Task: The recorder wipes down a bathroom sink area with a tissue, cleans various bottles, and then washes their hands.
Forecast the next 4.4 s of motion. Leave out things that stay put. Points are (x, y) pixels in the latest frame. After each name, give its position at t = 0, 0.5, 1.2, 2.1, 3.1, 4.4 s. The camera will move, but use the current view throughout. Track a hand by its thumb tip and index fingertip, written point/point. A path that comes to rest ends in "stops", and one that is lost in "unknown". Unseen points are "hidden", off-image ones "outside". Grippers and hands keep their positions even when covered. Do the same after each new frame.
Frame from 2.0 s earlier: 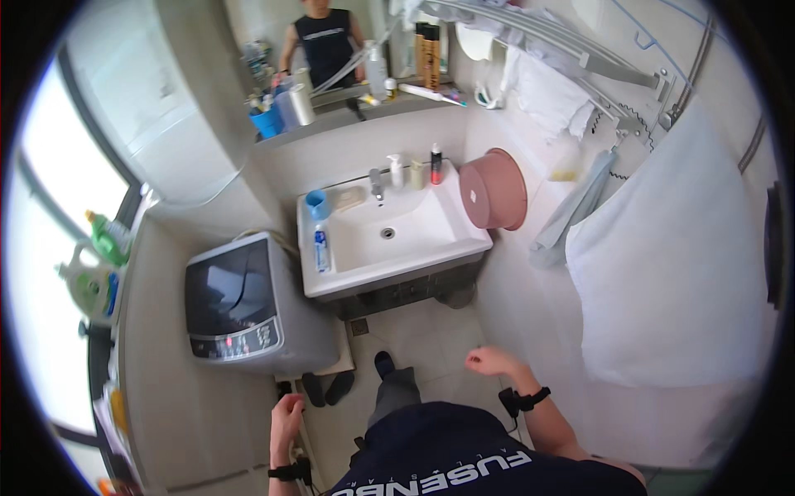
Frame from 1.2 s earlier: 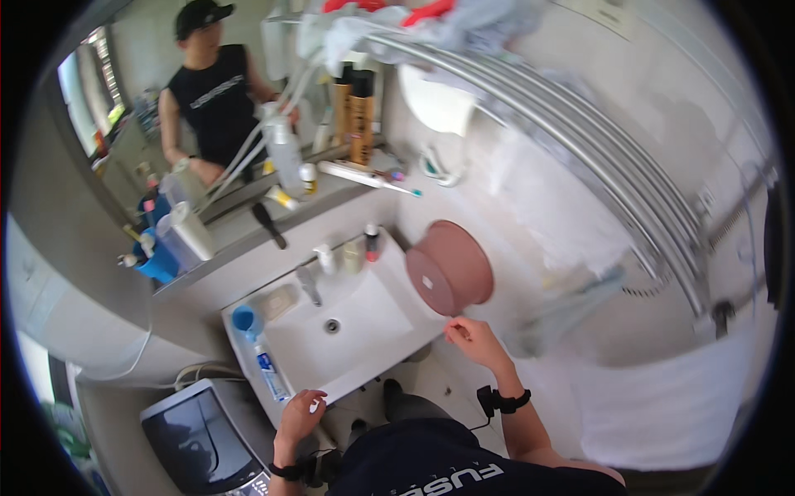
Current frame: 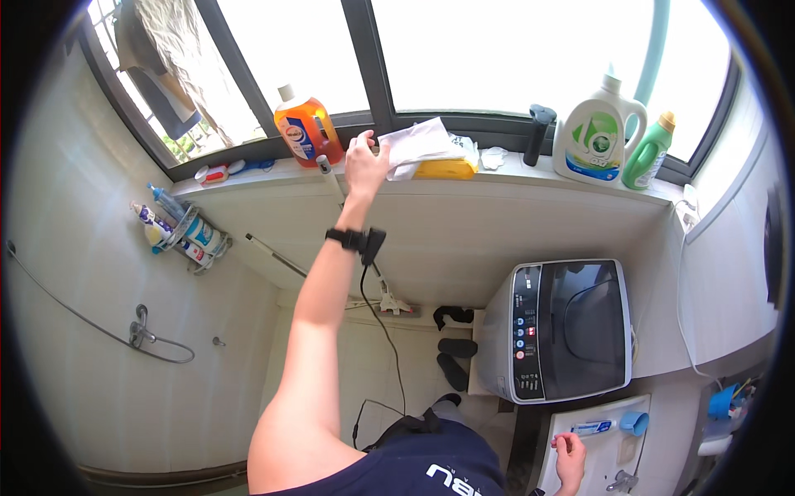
pale pink cloth: (415, 139) (393, 125) (501, 436) (532, 425) (546, 330) (499, 135)
white tissue: (405, 165) (405, 165) (405, 165) (405, 165) (389, 114) (410, 133)
left hand: (384, 139)/(370, 130) (359, 111)/(361, 119) (534, 429)/(532, 425) (450, 177)/(443, 163) (376, 118)/(387, 125) (410, 144)/(393, 140)
right hand: (561, 436)/(558, 436) (549, 437)/(547, 438) (507, 445)/(518, 428) (547, 429)/(545, 429) (568, 337)/(563, 335) (499, 164)/(503, 158)

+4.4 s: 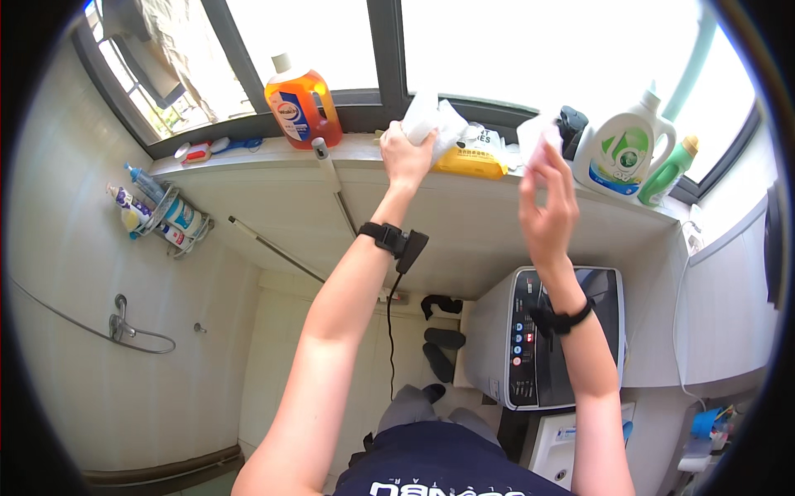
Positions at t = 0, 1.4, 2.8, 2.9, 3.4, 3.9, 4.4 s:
white tissue: (424, 118) (530, 453) hidden hidden (575, 481) outside outside
blue and white toothpaste tube: (565, 434) (565, 434) (565, 434) (565, 434) (565, 434) (581, 429) (571, 429)
left hand: (422, 130)/(402, 124) (515, 436)/(525, 428) (570, 448)/(557, 443) (573, 446)/(561, 443) (582, 478)/(578, 483) (576, 439)/(581, 429) (593, 424)/(594, 411)
right hand: (531, 170)/(536, 163) (547, 444)/(547, 441) (545, 495)/(540, 495) (548, 494)/(542, 493) (574, 487)/(569, 479) outside outside

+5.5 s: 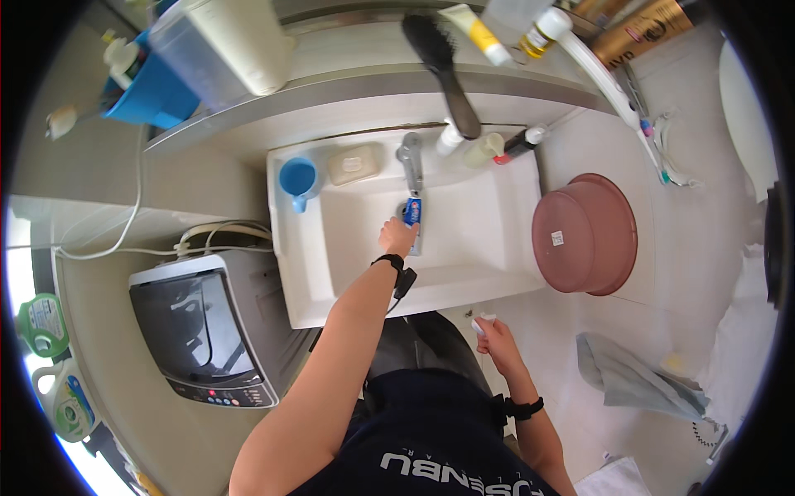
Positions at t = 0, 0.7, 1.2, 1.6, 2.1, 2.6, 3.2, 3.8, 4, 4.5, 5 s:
white tissue: (481, 324) (474, 305) (471, 165) (523, 95) (508, 178) (463, 295) (519, 259) (436, 270) (402, 268) (393, 259) (405, 251)
blue and white toothpaste tube: (412, 218) (428, 256) (387, 104) (431, 55) (410, 41) (410, 41) hidden hidden hidden hidden hidden
light blue mug: (299, 179) (299, 179) (299, 179) (299, 179) (299, 179) (299, 179) (297, 183) (358, 237) (376, 242) (372, 238) (380, 239)
black hairbrush: (441, 72) (441, 72) (441, 72) (458, 34) (474, 45) (474, 45) hidden hidden hidden hidden hidden
left hand: (413, 224)/(396, 226) (410, 268)/(408, 245) (355, 103)/(348, 74) (380, 59)/(387, 31) (324, 154)/(329, 134) (304, 194)/(300, 197) (296, 198)/(303, 203) (351, 255)/(350, 256) (377, 267)/(374, 263) (369, 270)/(368, 265) (367, 273)/(368, 269)
right hand: (475, 314)/(477, 325) (474, 297)/(475, 305) (465, 150)/(455, 150) (500, 74)/(483, 95) (524, 151)/(499, 161) (467, 278)/(456, 288) (523, 252)/(520, 254) (453, 257)/(444, 255) (417, 248)/(404, 243) (399, 237)/(389, 227) (389, 230)/(379, 226)

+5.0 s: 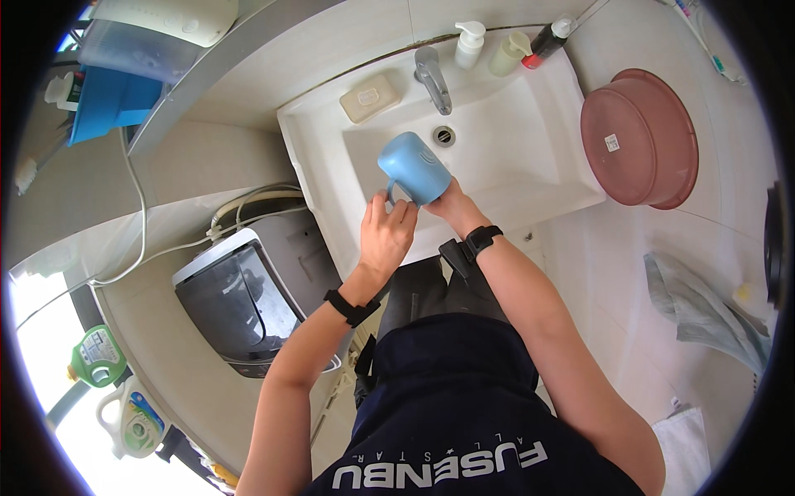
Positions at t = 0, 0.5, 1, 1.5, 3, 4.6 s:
white tissue: (448, 178) (459, 167) (470, 157) (450, 140) (515, 155) (566, 166)
light blue mug: (415, 169) (379, 163) (316, 129) stops
left hand: (409, 208)/(410, 204) (385, 191)/(377, 191) (310, 146)/(318, 153) (311, 141)/(304, 148) (333, 230)/(336, 227) (376, 254)/(375, 250)
right hand: (427, 159)/(415, 157) (421, 159)/(420, 170) (466, 150)/(469, 151) (459, 122)/(452, 127) (502, 136)/(513, 143) (563, 174)/(566, 160)

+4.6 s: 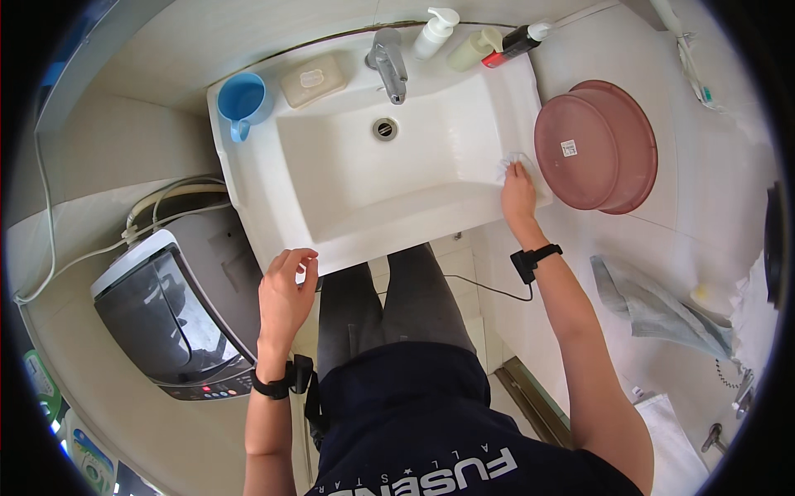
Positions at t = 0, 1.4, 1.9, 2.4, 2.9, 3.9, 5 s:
white tissue: (513, 167) (356, 226) (294, 235) (281, 259) (341, 239) (301, 167) (269, 205)
left hand: (313, 258)/(312, 254) (234, 328)/(218, 315) (230, 346)/(215, 336) (238, 352)/(224, 342) (243, 344)/(229, 333) (227, 330)/(196, 318) (229, 331)/(197, 316)
right hand: (510, 175)/(513, 161) (347, 243)/(348, 223) (297, 246)/(293, 226) (281, 278)/(270, 267) (350, 251)/(349, 246) (306, 166)/(302, 159) (281, 209)/(276, 208)

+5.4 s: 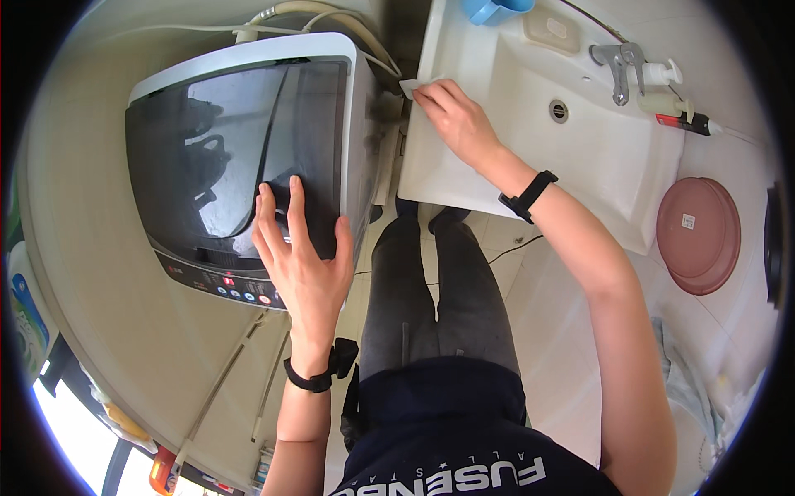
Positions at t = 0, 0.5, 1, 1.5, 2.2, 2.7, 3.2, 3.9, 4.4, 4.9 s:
white tissue: (416, 88) (409, 146) (448, 183) (427, 160) (477, 174) (462, 185) (595, 201) (596, 180) (556, 166) (501, 152)
left hand: (333, 218)/(300, 175) (338, 219)/(302, 174) (339, 216)/(300, 174) (341, 213)/(302, 172) (340, 215)/(299, 176) (339, 215)/(300, 173) (331, 205)/(295, 173) (409, 133)/(390, 124) (412, 132)/(395, 115) (418, 129)/(390, 114)
right hand: (435, 101)/(421, 89) (431, 154)/(418, 150) (468, 196)/(470, 195) (446, 173)/(431, 168) (491, 177)/(482, 173) (480, 207)/(468, 200) (598, 215)/(594, 208) (589, 192)/(585, 190) (529, 170)/(525, 169) (496, 155)/(491, 153)

